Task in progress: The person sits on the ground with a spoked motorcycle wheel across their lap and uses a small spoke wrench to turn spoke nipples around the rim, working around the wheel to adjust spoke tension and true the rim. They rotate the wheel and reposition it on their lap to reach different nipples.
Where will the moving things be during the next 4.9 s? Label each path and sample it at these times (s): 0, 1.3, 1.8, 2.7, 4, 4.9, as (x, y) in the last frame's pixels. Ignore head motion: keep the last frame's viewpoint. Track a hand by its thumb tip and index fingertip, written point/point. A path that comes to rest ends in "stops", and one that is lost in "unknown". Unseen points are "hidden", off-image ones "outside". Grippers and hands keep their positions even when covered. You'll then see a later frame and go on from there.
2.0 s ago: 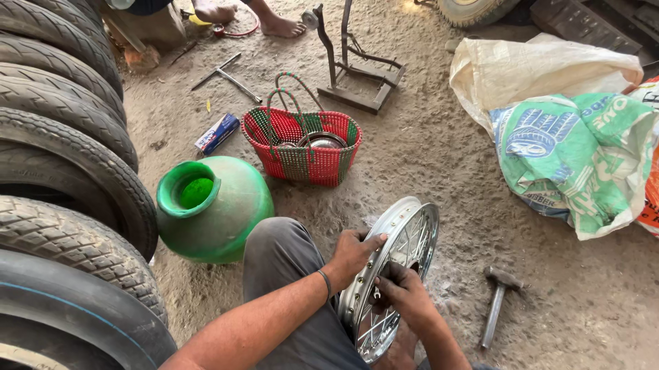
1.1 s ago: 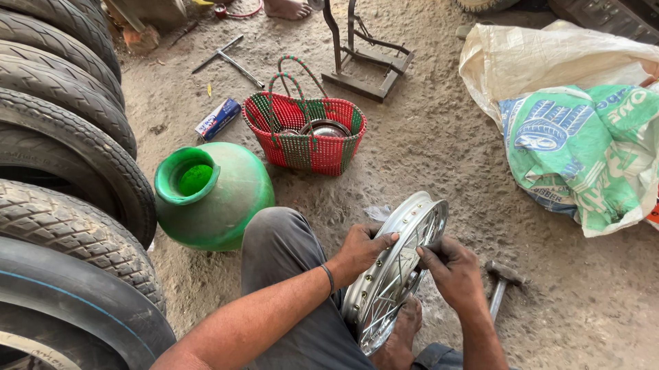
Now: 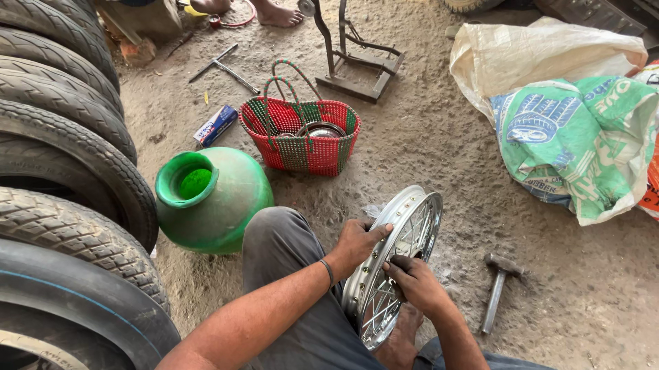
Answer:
small metal spoke wrench: (388, 267) hidden (369, 262) (375, 272) hidden (385, 264)
left hand: (389, 226)/(385, 240) (349, 222)/(348, 239) (353, 229)/(347, 244) (377, 224)/(380, 232) (388, 223)/(383, 236) (380, 223)/(379, 230)
right hand: (384, 266)/(386, 279) (366, 268)/(369, 282) (366, 265)/(371, 278) (366, 275)/(368, 282) (412, 239)/(415, 264) (390, 273)/(390, 280)

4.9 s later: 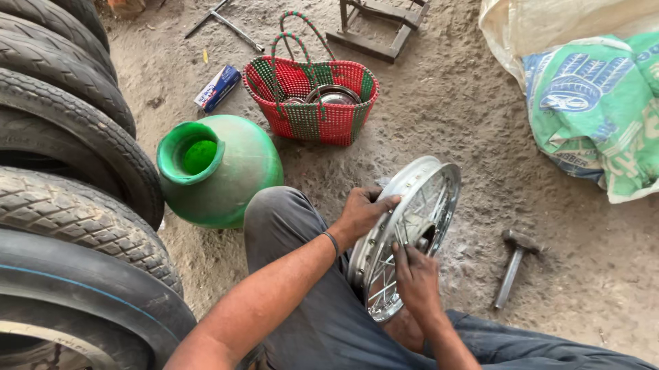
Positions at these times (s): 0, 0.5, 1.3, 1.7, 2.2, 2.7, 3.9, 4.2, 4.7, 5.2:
small metal spoke wrench: (401, 238) (416, 224) (371, 239) (378, 238) (387, 236) (388, 238) (402, 227) (405, 224) (413, 223) (420, 221)
left hand: (399, 197)/(396, 205) (397, 199)/(394, 209) (377, 198)/(376, 204) (377, 201)/(376, 214) (393, 194)/(396, 200) (394, 195)/(396, 202) (387, 213)/(391, 223) (388, 213)/(392, 219) (388, 214)/(391, 219) (388, 210)/(391, 214)
right hand: (405, 248)/(404, 255) (417, 232)/(414, 222) (369, 239)/(377, 231) (376, 243)/(384, 229) (387, 234)/(391, 228) (387, 235)/(389, 229) (404, 236)/(403, 234) (406, 223)/(411, 222) (392, 249)/(397, 246) (410, 224)/(417, 216)

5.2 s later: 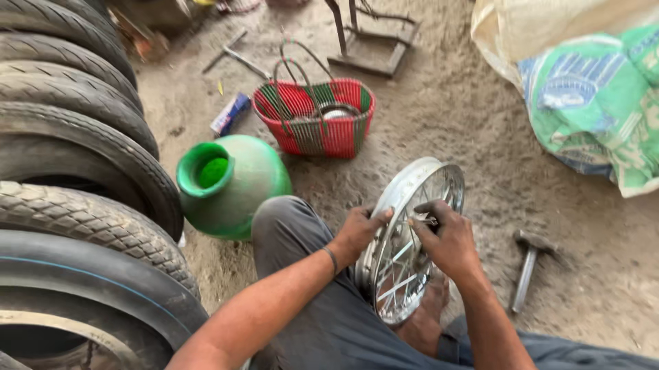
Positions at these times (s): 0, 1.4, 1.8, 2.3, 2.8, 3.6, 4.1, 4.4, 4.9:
chrome spoked motorcycle wheel: (412, 238) (412, 237) (415, 239) (413, 239) (415, 240) (411, 224) (410, 225) (409, 227) (411, 231)
small metal spoke wrench: (422, 219) hidden (425, 210) (426, 216) (428, 221) hidden hidden hidden (406, 229)
left hand: (391, 211)/(395, 216) (387, 209)/(392, 217) (393, 212)/(398, 216) (387, 209)/(394, 219) (395, 215)/(400, 218) (399, 202)/(402, 208) (400, 206)/(404, 206) (393, 206)/(397, 208) (386, 207)/(385, 215)
right hand: (412, 222)/(419, 215) (388, 246)/(390, 249) (421, 215)/(424, 215) (392, 245)/(396, 248) (430, 224)/(436, 228) (410, 241)/(408, 231) (429, 217)/(436, 220) (396, 246)/(395, 243) (410, 240)/(412, 236)

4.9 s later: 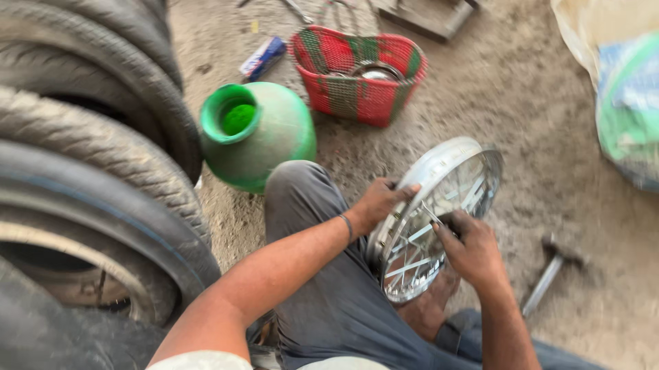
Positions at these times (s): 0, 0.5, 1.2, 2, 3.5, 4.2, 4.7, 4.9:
chrome spoked motorcycle wheel: (437, 218) (435, 220) (436, 217) (438, 217) (452, 235) (454, 239) (426, 228) (431, 228)
small metal spoke wrench: (432, 216) (454, 210) (399, 228) hidden (473, 238) (465, 230) (444, 222) (444, 225)
left hand: (415, 188)/(411, 196) (401, 187)/(401, 198) (409, 187)/(409, 191) (425, 179)/(413, 166) (454, 229)/(455, 222) (451, 224)/(455, 218) (414, 184)/(416, 197) (421, 188)/(423, 202)
right hand: (435, 228)/(437, 224) (457, 225)/(447, 220) (396, 231)/(398, 217) (407, 227)/(404, 212) (454, 233)/(460, 224) (448, 229)/(448, 215) (444, 231)/(447, 220) (444, 225)/(443, 223)

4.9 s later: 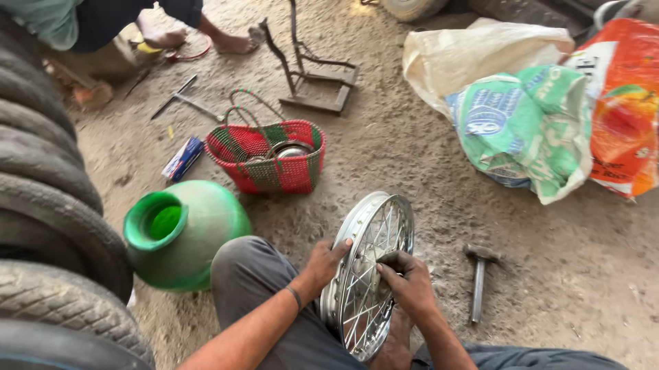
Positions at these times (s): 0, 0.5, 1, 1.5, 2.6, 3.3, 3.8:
chrome spoked motorcycle wheel: (370, 273) (373, 275) (375, 270) (378, 267) stops
small metal spoke wrench: (379, 267) (389, 233) (370, 274) hidden (399, 234) stops
left hand: (349, 240)/(356, 252) (360, 242)/(369, 255) (360, 237)/(368, 249) (369, 238)/(375, 246) (375, 239)/(381, 245) stops
right hand: (379, 266)/(378, 265) (380, 229)/(381, 226) (377, 280)/(382, 280) (382, 271)/(382, 272) (391, 235)/(386, 235) (393, 233)/(397, 227) (394, 233)/(394, 227)

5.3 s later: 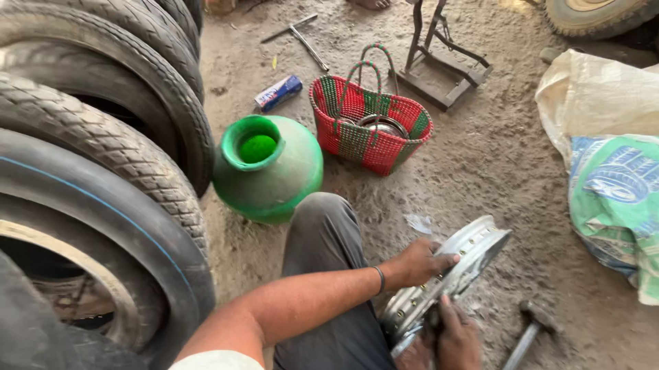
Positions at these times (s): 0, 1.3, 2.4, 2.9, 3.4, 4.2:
chrome spoked motorcycle wheel: (447, 283) (447, 287) (444, 283) (446, 289) (444, 287) (436, 275)
left hand: (459, 259)/(451, 265) (456, 260)/(446, 271) (452, 258)/(448, 265) (458, 263)/(457, 274) (453, 262)/(448, 274) (409, 235)/(406, 255)
right hand: (447, 303)/(438, 317) (477, 286)/(462, 308) (462, 280)/(446, 292) (484, 255)/(469, 258) (473, 289)/(458, 304) (420, 287)/(425, 274)

